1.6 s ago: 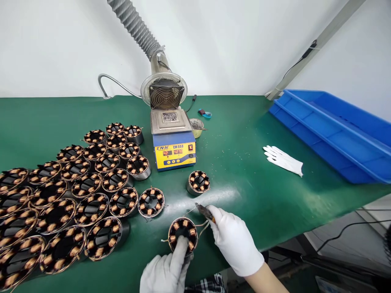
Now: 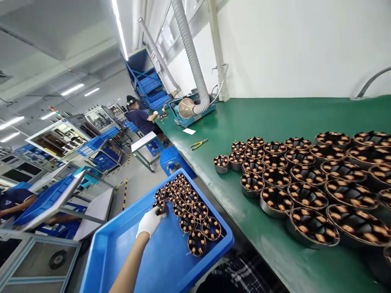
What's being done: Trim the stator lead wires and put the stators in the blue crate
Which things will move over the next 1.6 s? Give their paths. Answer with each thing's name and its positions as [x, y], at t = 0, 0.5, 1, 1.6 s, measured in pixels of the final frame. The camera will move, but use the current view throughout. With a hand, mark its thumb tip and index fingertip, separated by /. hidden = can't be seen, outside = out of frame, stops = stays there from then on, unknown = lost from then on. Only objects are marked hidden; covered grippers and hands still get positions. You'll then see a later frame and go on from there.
copper-wound stator: [313, 228] [313, 228] outside outside
left hand: [166, 211]/[164, 210] [196, 193]/[196, 187] outside unknown

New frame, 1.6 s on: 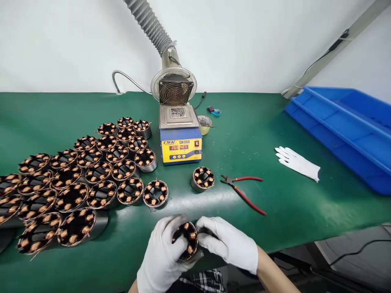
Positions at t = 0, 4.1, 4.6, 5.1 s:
red-handled cutting pliers: [240, 189] hidden [221, 269] [221, 266]
copper-wound stator: [185, 240] outside [178, 292] [186, 280]
left hand: [194, 239]/[190, 233] outside/[188, 282] [188, 285]/[192, 273] unknown

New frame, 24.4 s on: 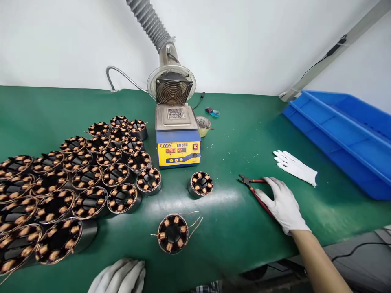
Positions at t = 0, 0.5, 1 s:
copper-wound stator: [173, 234] [171, 232] [188, 234]
right hand: [256, 186]/[261, 178] [202, 259]/[200, 226] [192, 265]/[192, 225]

